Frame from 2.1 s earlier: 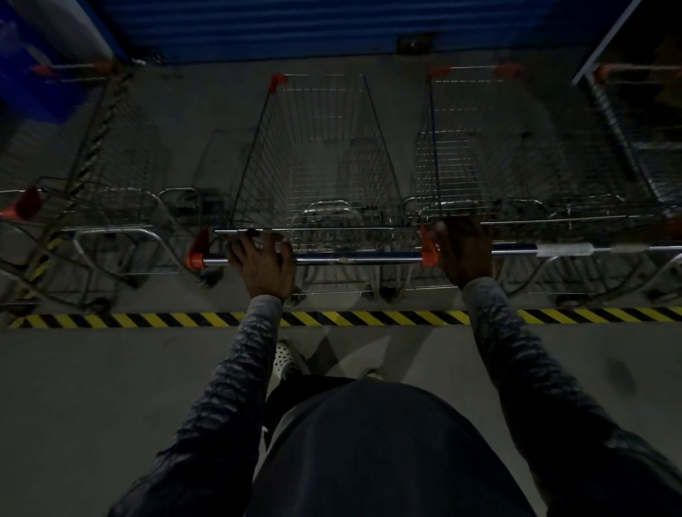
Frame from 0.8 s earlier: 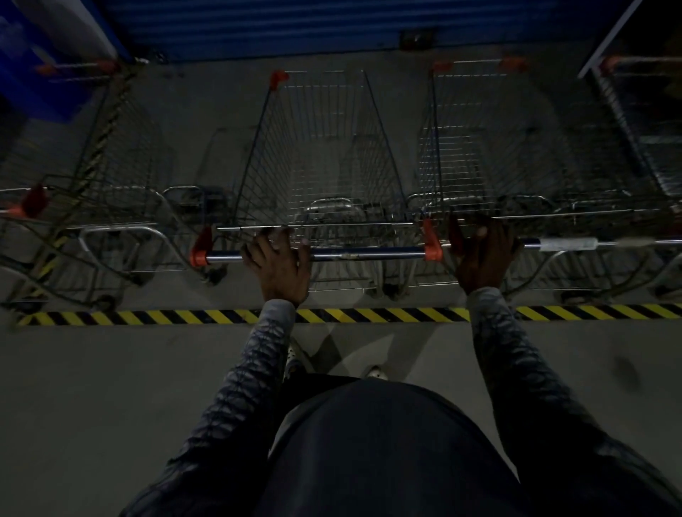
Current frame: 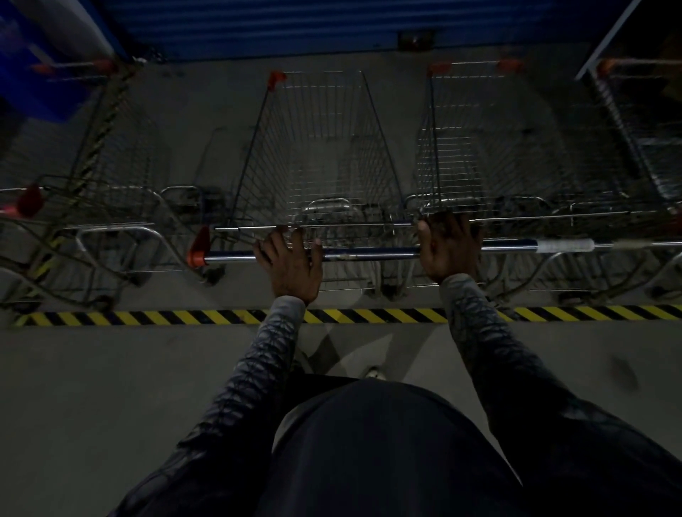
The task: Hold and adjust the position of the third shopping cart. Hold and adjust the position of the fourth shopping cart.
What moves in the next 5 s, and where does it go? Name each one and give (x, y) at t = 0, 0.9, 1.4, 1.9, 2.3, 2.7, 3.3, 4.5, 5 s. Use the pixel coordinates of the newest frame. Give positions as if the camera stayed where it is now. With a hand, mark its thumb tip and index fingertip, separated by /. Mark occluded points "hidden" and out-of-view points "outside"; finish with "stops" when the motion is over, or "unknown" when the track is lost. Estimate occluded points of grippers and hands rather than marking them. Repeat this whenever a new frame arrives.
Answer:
wire shopping cart with two red front corners: (66, 168) (66, 168) (66, 168) (66, 168) (66, 168) (66, 168) (84, 171) (205, 168) (208, 140)
left hand: (312, 243)/(296, 234) (311, 244)/(295, 237) (294, 250)/(278, 247) (223, 267)/(205, 250) (71, 307)/(62, 298) outside outside (44, 212)/(42, 199) (79, 173)/(76, 169)
right hand: (427, 222)/(430, 224) (399, 235)/(403, 236) (356, 258)/(359, 262) (302, 233)/(308, 224) (135, 236)/(150, 235) outside/(18, 265) outside/(13, 208) (90, 215)/(109, 214) (114, 170)/(137, 163)

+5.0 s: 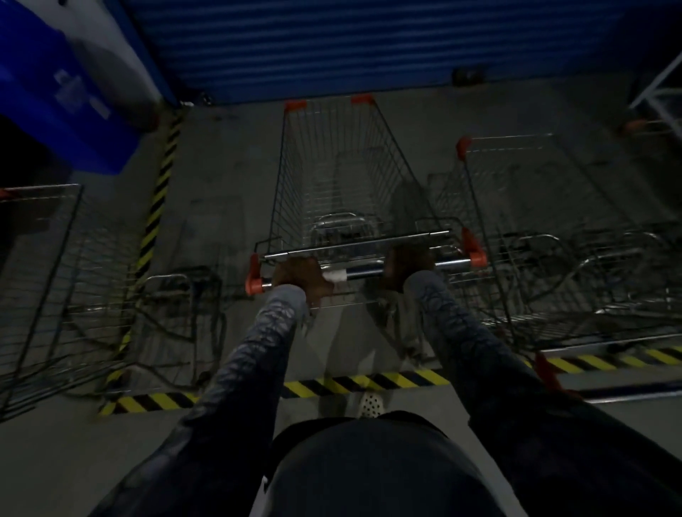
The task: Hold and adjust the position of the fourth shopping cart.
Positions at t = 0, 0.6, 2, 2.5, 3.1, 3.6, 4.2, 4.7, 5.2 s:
wire shopping cart with two red front corners: (346, 203) (340, 188) (359, 245) (358, 262) (354, 268) (357, 269) (355, 266) stops
left hand: (335, 284)/(312, 274) (319, 247)/(309, 248) (335, 415)/(325, 401) (347, 431)/(329, 412) (348, 443)/(331, 428) (399, 447)/(371, 411) (387, 429)/(363, 411) (382, 428)/(363, 414) (408, 444)/(381, 389)
right hand: (380, 279)/(393, 266) (381, 249)/(390, 242) (406, 380)/(418, 363) (421, 445)/(428, 407) (452, 429)/(450, 421) (487, 401)/(496, 398) (495, 397)/(514, 396) (495, 401)/(515, 398) (480, 400)/(486, 388)

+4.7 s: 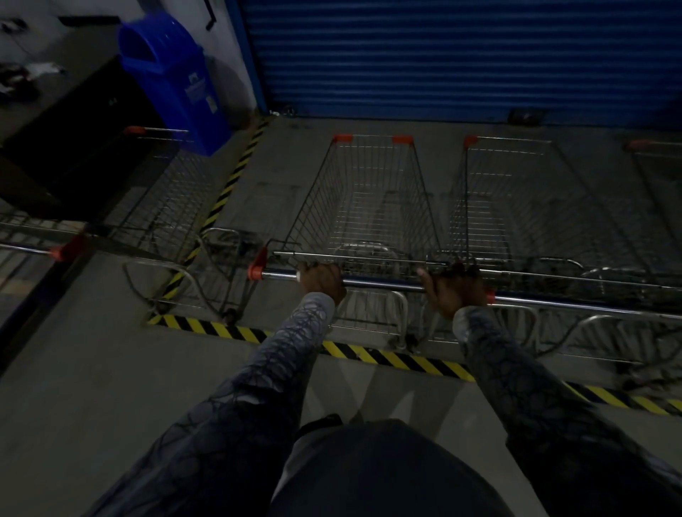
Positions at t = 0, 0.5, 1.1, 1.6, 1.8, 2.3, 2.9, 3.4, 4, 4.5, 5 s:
left hand: (339, 287)/(329, 278) (354, 298)/(344, 257) (367, 292)/(355, 267) (361, 292)/(355, 274) (360, 296)/(352, 282) (357, 302)/(348, 289) (359, 294)/(350, 277) (361, 300)/(348, 272) (391, 288)/(371, 256) (384, 291)/(358, 278) (382, 284)/(356, 278)
right hand: (421, 272)/(447, 294) (409, 269)/(423, 277) (399, 265)/(407, 272) (430, 270)/(448, 284) (429, 276)/(446, 289) (430, 275)/(448, 287) (434, 276)/(448, 282) (434, 272)/(443, 279) (501, 254)/(497, 270) (454, 270)/(467, 281) (457, 266)/(464, 279)

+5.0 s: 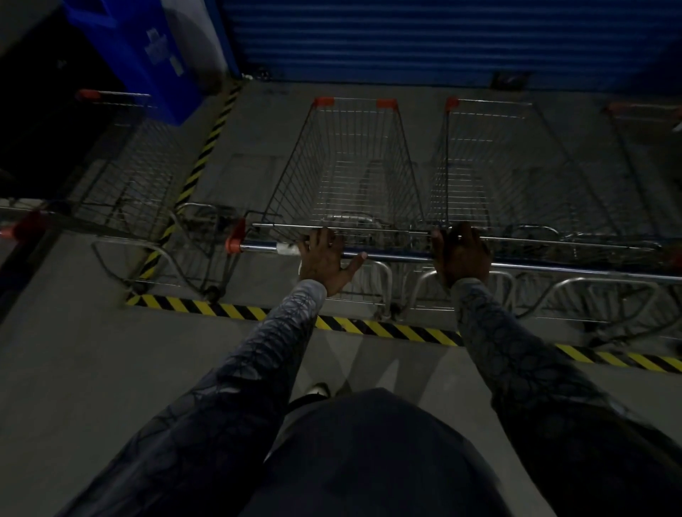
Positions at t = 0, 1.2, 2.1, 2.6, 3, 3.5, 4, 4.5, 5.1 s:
left hand: (362, 254)/(337, 249) (355, 254)/(338, 257) (352, 255)/(342, 254) (347, 254)/(335, 258) (348, 253)/(336, 255) (363, 256)/(353, 243) (361, 269)/(348, 251) (355, 270)/(341, 248) (353, 283)/(340, 249)
right hand: (437, 234)/(445, 247) (446, 232)/(448, 240) (435, 238)/(445, 244) (429, 238)/(443, 247) (429, 236)/(443, 248) (494, 206)/(465, 229) (466, 237)/(471, 241) (449, 270)/(461, 249) (443, 263)/(461, 243)

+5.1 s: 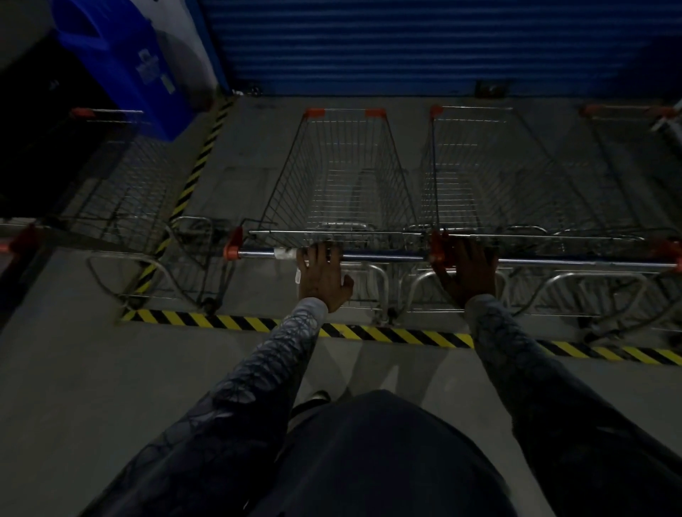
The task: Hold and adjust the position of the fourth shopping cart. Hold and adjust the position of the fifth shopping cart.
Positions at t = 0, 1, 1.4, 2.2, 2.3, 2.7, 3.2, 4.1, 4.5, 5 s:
wire shopping cart with two red front corners: (339, 194) (364, 195) stops
wire shopping cart with taped handle: (92, 195) (92, 195) (92, 195) (86, 197) (87, 203) (115, 206) (173, 225) (234, 137) (237, 119) (228, 144)
left hand: (349, 283)/(335, 250) (234, 350)/(201, 330) (137, 364)/(108, 346) outside outside outside outside (145, 146)/(135, 144) (154, 122)/(143, 113) (125, 161)/(111, 156)
right hand: (436, 259)/(451, 240) (289, 297)/(273, 291) (214, 314)/(199, 301) outside outside (16, 251)/(35, 237) (61, 295)/(79, 287) (188, 146)/(210, 152) (199, 119)/(217, 116) (169, 158)/(191, 156)

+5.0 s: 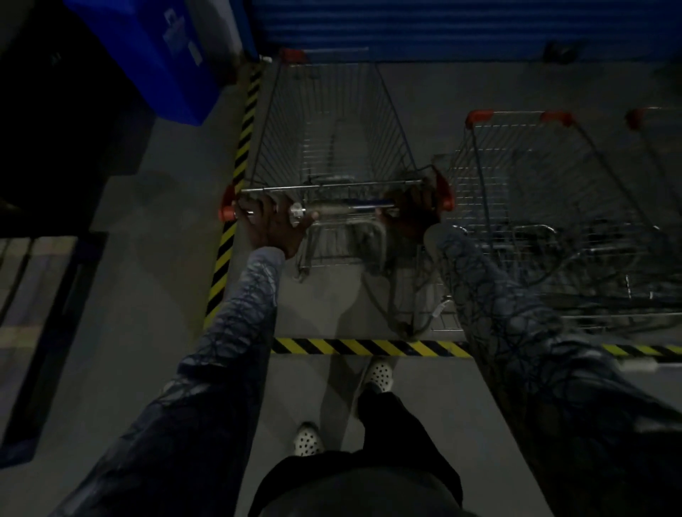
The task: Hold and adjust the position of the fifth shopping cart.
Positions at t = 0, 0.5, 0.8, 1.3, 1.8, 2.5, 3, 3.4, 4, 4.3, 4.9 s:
wire shopping cart with taped handle: (332, 149) (311, 216) (320, 230) (336, 241) (341, 249) (347, 261) (348, 260) (351, 267) (352, 262) (353, 261) (360, 263)
left hand: (316, 220)/(276, 205) (297, 321)/(264, 301) (300, 333)/(264, 325) (311, 340)/(281, 328) (317, 354)/(296, 352) (299, 367)/(294, 369) (293, 366)/(289, 368) (388, 365)/(378, 362) (406, 357)/(387, 356) (408, 360)/(389, 361) (418, 362)/(397, 362)
right hand: (378, 214)/(389, 202) (387, 300)/(409, 294) (412, 328)/(427, 305) (458, 347)/(464, 311) (472, 357)/(479, 309) (478, 372)/(483, 326) (484, 367)/(498, 325) (534, 365)/(550, 362) (501, 347)/(498, 330) (497, 342)/(495, 324) (499, 352)/(505, 337)

